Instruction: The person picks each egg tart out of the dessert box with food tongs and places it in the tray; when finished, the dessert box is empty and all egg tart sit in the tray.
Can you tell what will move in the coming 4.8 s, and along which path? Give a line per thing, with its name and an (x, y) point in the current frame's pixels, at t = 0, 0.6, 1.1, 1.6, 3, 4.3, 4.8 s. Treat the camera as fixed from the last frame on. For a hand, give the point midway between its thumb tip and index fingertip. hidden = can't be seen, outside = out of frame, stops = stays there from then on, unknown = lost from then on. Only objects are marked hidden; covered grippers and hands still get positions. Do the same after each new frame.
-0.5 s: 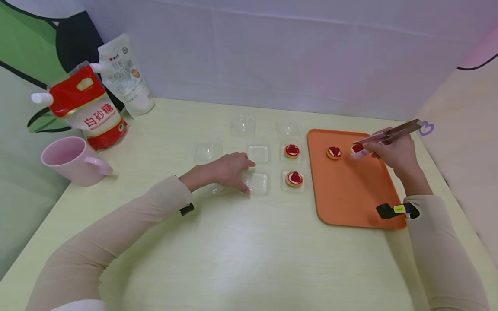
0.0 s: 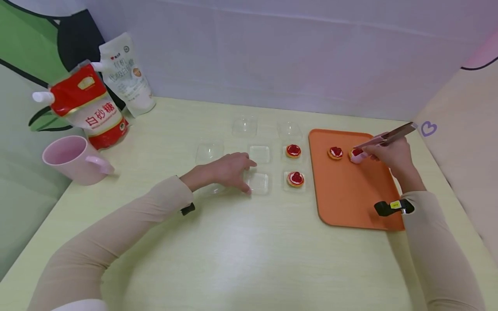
metal tongs with pink tips: (384, 139) (388, 136) (382, 130) (364, 127) (323, 154) stops
left hand: (247, 179) (247, 179) (247, 178) (252, 158) (286, 178) stops
right hand: (360, 144) (362, 141) (353, 134) (335, 132) (299, 165) stops

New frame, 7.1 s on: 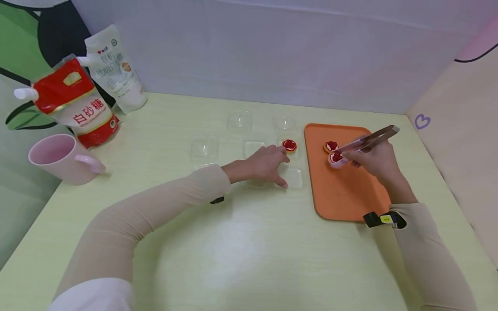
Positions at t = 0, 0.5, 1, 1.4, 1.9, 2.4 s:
metal tongs with pink tips: (366, 143) (362, 146) (372, 138) (361, 131) (326, 123) (312, 126)
left hand: (281, 175) (281, 175) (282, 174) (280, 154) (279, 145) (280, 146)
right hand: (339, 150) (337, 153) (342, 144) (331, 138) (302, 133) (292, 136)

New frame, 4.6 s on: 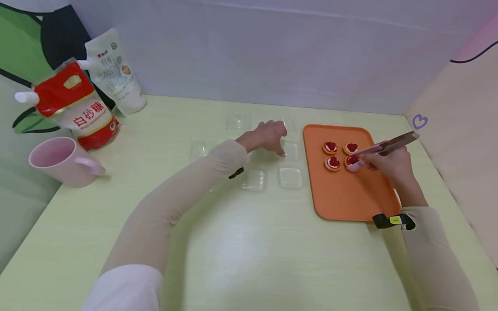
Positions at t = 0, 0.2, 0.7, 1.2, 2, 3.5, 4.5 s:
metal tongs with pink tips: (385, 148) (385, 148) (387, 147) (405, 141) (403, 130) (369, 122) (399, 138)
right hand: (358, 153) (357, 153) (359, 152) (371, 139) (385, 121) (359, 125) (389, 130)

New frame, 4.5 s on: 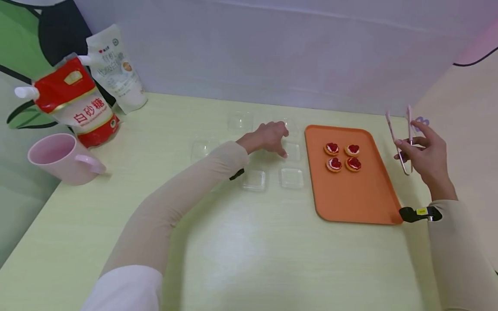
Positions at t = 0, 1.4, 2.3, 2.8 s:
metal tongs with pink tips: (402, 141) (405, 167) stops
right hand: (391, 132) (399, 163) stops

